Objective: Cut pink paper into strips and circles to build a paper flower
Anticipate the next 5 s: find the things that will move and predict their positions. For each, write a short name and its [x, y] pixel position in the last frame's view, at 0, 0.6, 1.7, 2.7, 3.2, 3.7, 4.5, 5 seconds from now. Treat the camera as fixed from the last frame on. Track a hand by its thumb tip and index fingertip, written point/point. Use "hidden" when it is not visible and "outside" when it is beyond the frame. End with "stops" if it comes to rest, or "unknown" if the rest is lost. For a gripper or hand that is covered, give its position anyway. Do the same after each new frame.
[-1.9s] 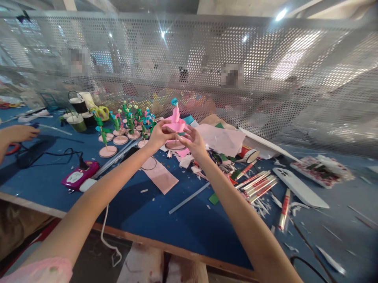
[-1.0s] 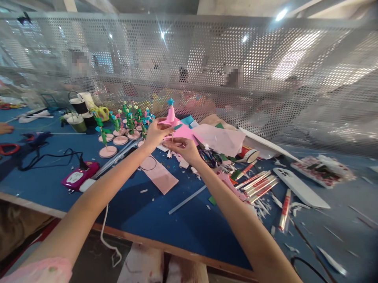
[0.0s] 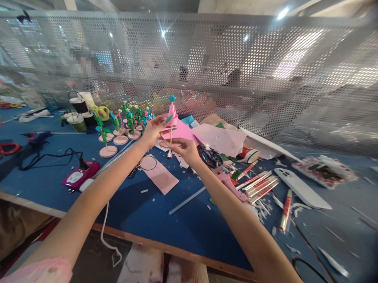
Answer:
pink paper flower on round base: [172, 123] [171, 125] [174, 124] [172, 127] [170, 125] [177, 124] [123, 124] [125, 124]
left hand: [172, 120]/[169, 116] [177, 125]/[171, 118] [179, 128]/[183, 131] [173, 121]/[180, 121] [165, 112]/[177, 120] [178, 137]/[176, 127] [130, 132]/[124, 128] [129, 132]/[124, 128]
right hand: [166, 145]/[164, 142] [168, 143]/[164, 144] [171, 144]/[169, 144] [169, 148]/[166, 145] [168, 148]/[165, 143] [170, 148]/[169, 142] [126, 168]/[128, 161] [120, 160]/[119, 152]

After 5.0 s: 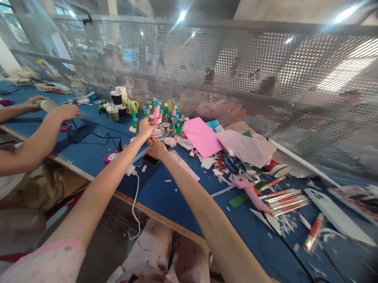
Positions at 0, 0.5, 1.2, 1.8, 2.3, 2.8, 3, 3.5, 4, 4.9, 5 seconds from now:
pink paper flower on round base: [157, 119] [158, 123] [161, 126] [156, 126] stops
pale pink paper strip with ring: [187, 169] [187, 169] [187, 169] [187, 169] [187, 169] [187, 169] [187, 169] [192, 170] [208, 143] [214, 140] [213, 137]
left hand: [158, 126]/[154, 122] [161, 130]/[156, 126] [163, 133]/[159, 131] [159, 134]/[157, 129] [156, 135]/[155, 130] [158, 139]/[151, 128] [166, 152]/[161, 137] [173, 151]/[172, 144] [204, 138]/[203, 120] [211, 142]/[215, 123] [211, 141]/[214, 123]
right hand: [146, 150]/[146, 142] [153, 152]/[153, 146] [178, 144]/[176, 143] [201, 148]/[200, 147] [202, 149]/[201, 148] [215, 148]/[214, 148] [198, 155]/[200, 157] [188, 157]/[190, 150] [228, 156]/[230, 150] [227, 160]/[235, 158] [228, 159]/[237, 158]

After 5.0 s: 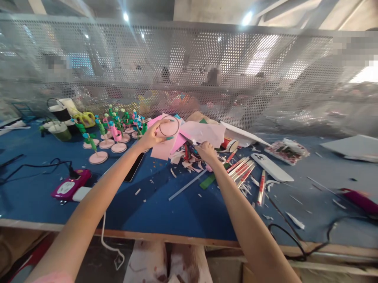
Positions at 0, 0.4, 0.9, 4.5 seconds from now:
pale pink paper strip with ring: [165, 138] [160, 136] [155, 131] [170, 146]
blue-handled scissors: hidden [199, 149] [197, 130] hidden
left hand: [170, 139]/[170, 121] [167, 137]/[166, 119] [160, 132]/[154, 110] [173, 138]/[167, 129]
right hand: [193, 150]/[200, 147] [198, 155]/[201, 147] [193, 131]/[193, 137] unknown

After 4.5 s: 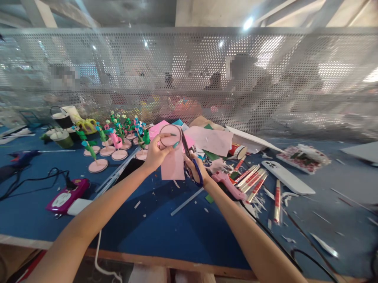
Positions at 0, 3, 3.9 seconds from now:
pale pink paper strip with ring: [172, 155] [164, 155] [161, 156]

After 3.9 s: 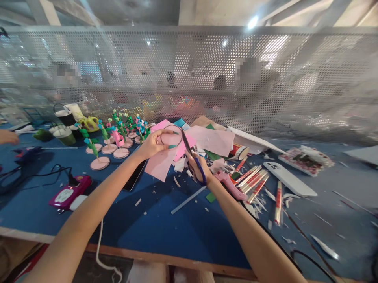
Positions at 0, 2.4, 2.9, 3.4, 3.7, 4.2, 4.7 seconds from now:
pale pink paper strip with ring: [162, 155] [155, 155] stops
left hand: [173, 147]/[173, 134] [167, 149]/[171, 135] stops

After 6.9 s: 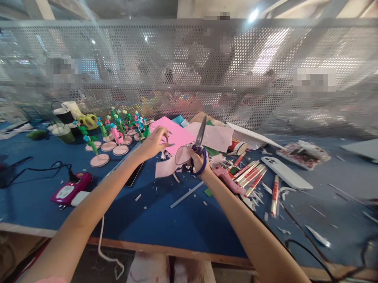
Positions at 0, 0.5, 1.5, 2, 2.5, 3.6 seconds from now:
pale pink paper strip with ring: [172, 163] [181, 145] [160, 131] [161, 133] [162, 133] [156, 136]
blue-handled scissors: [199, 147] [209, 145] [195, 156] stops
left hand: [173, 145]/[168, 138] [181, 147]/[179, 157] [171, 140]/[172, 142] [173, 141]/[172, 144] stops
right hand: [186, 145]/[189, 155] [197, 139]/[195, 148] [192, 152]/[191, 162] [191, 152]/[193, 162] stops

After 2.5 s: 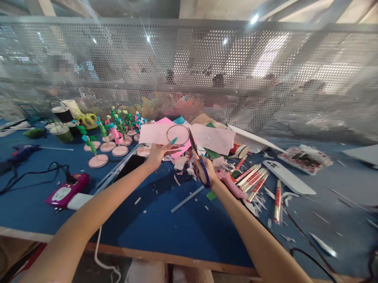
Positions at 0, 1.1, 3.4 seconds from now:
pale pink paper strip with ring: [164, 134] [158, 137] [154, 133]
left hand: [175, 143]/[175, 142] [176, 144]/[174, 143] [175, 143]/[169, 135]

